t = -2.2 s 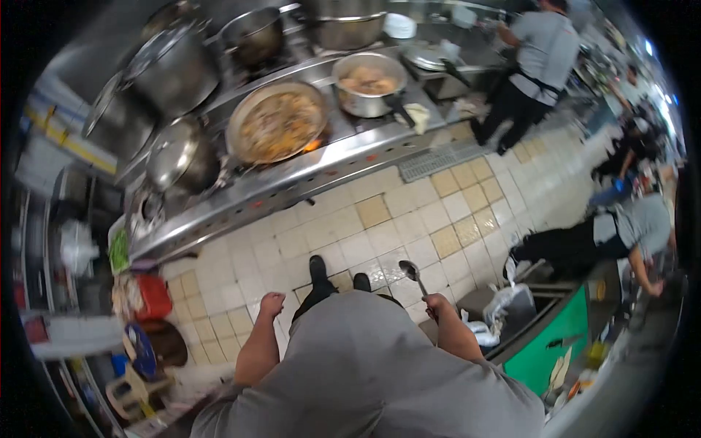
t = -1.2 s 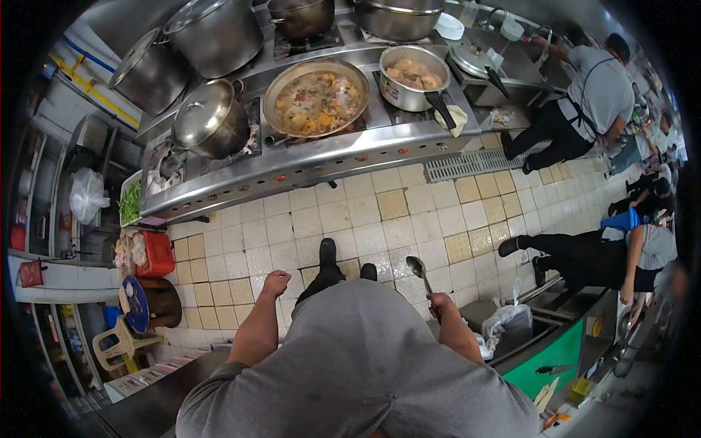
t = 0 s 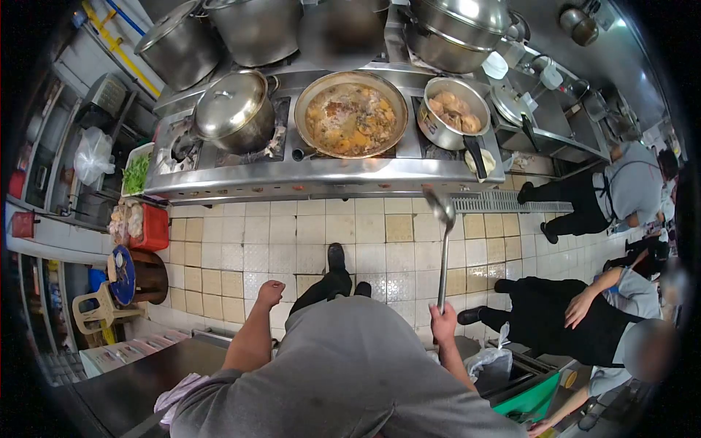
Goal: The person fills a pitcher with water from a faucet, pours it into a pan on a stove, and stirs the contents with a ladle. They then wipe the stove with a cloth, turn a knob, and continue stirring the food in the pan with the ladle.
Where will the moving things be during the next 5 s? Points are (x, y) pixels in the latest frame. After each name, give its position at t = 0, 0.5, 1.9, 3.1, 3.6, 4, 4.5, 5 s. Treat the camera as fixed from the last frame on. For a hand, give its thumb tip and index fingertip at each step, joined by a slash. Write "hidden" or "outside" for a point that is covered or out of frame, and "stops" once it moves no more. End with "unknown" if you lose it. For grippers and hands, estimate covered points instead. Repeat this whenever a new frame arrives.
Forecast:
long metal ladle with wooden handle: (444, 263) (404, 127) (385, 129) (367, 124) (369, 133) (388, 131) (405, 89) (420, 178)
left hand: (284, 282)/(282, 284) (283, 240)/(281, 241) (286, 238)/(284, 242) (288, 236)/(287, 239) (287, 235)/(286, 239) (289, 230)/(288, 233) (284, 232)/(284, 235) (302, 260)/(300, 261)
right hand: (432, 303)/(435, 310) (412, 163)/(418, 154) (398, 156)/(393, 158) (377, 140)/(375, 143) (389, 152)/(380, 156) (399, 156)/(393, 158) (402, 135)/(407, 124) (430, 234)/(437, 217)

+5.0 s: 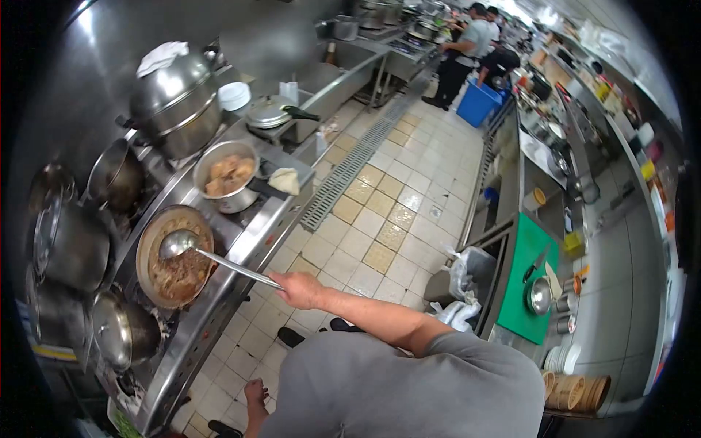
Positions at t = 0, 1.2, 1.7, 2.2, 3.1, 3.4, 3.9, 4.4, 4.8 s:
long metal ladle with wooden handle: (233, 266) (379, 283) (372, 287) stops
left hand: (260, 376)/(260, 377) (279, 390)/(279, 393) (283, 399)/(285, 402) stops
right hand: (281, 289)/(273, 273) (388, 298)/(390, 300) (379, 301)/(382, 303) stops

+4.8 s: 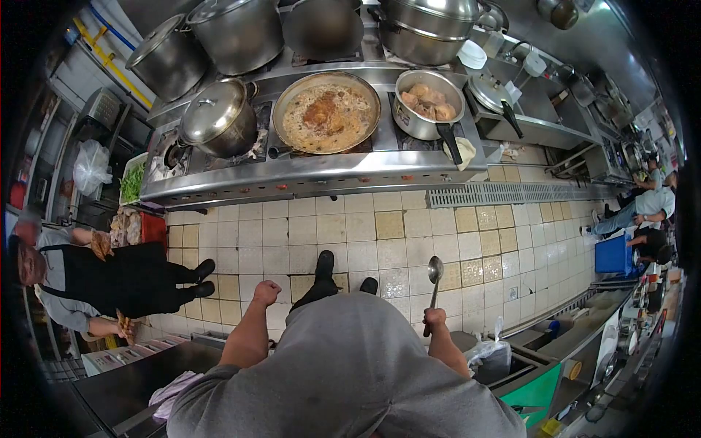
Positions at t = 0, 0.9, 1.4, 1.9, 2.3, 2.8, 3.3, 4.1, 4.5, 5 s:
long metal ladle with wooden handle: (434, 295) (430, 287) (427, 300) (434, 295) (435, 297) (435, 298) (433, 298) (436, 289) (413, 230) (220, 110)
left hand: (280, 287)/(278, 288) (314, 214)/(312, 215) (321, 177)/(324, 180) (322, 179)/(323, 180) (323, 179)/(323, 180) (318, 179)/(318, 181) (319, 179)/(320, 180) (293, 204)/(285, 208) (222, 225)/(221, 228) (224, 165)/(235, 154)
right hand: (425, 308)/(425, 311) (420, 301)/(419, 304) (416, 311)/(416, 313) (425, 302)/(425, 304) (425, 303)/(423, 304) (426, 304)/(424, 305) (424, 303)/(422, 304) (426, 312)/(426, 313) (395, 287)/(399, 274) (234, 150)/(236, 139)

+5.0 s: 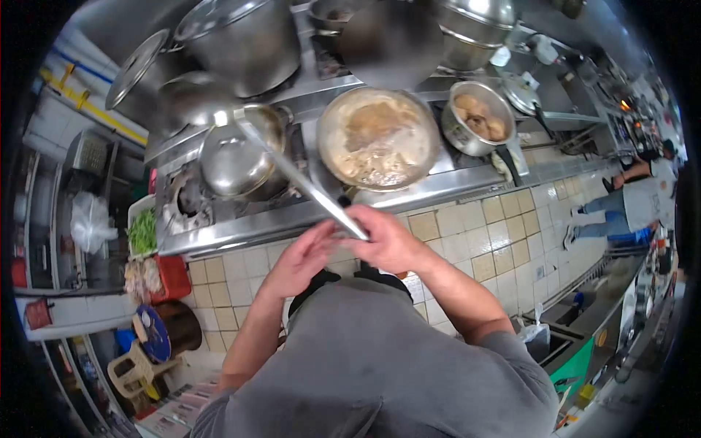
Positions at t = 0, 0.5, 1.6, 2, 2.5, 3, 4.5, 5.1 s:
long metal ladle with wooden handle: (301, 181) (117, 252) (134, 362) (134, 368) (136, 364) (131, 355) (147, 354) (146, 345)
left hand: (319, 251)/(326, 230) (131, 248)/(136, 254) (132, 350)/(134, 354) (133, 358)/(135, 361) (133, 355)/(135, 359) (132, 345)/(133, 349) (153, 349)/(153, 349) (146, 342)/(145, 343)
right hand: (347, 242)/(341, 224) (304, 246)/(308, 249) (287, 230)/(293, 227) (286, 229)/(295, 228) (287, 230)/(294, 230) (271, 217)/(281, 196) (285, 230)/(294, 229) (284, 232)/(294, 231)

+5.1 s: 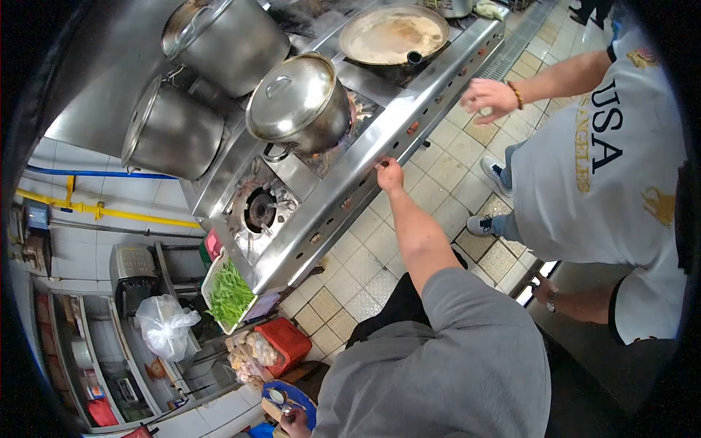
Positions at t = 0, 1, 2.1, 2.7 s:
small metal stove knob: (381, 164) (382, 165) (381, 165) (368, 186)
right hand: (377, 162)/(385, 159) (379, 162)/(387, 159) (377, 166)/(387, 160) (441, 296)/(445, 291)

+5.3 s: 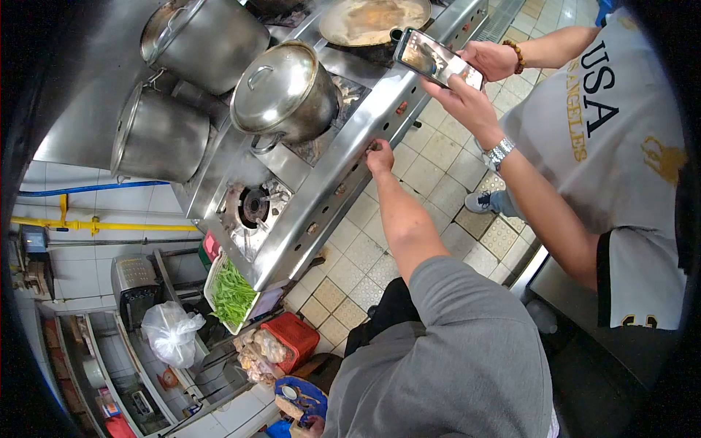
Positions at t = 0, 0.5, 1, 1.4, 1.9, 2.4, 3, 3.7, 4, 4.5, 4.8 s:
long metal ladle with wooden handle: hidden hidden hidden hidden (315, 395) (347, 418) stops
right hand: (369, 148)/(375, 140) (369, 148)/(375, 139) (395, 219)/(403, 222) (460, 288)/(474, 289) (407, 278)/(417, 277) (456, 283)/(466, 278) (393, 268)/(405, 261) (448, 256)/(462, 258) (418, 261)/(430, 260) (427, 258)/(441, 257) (432, 260)/(446, 258)

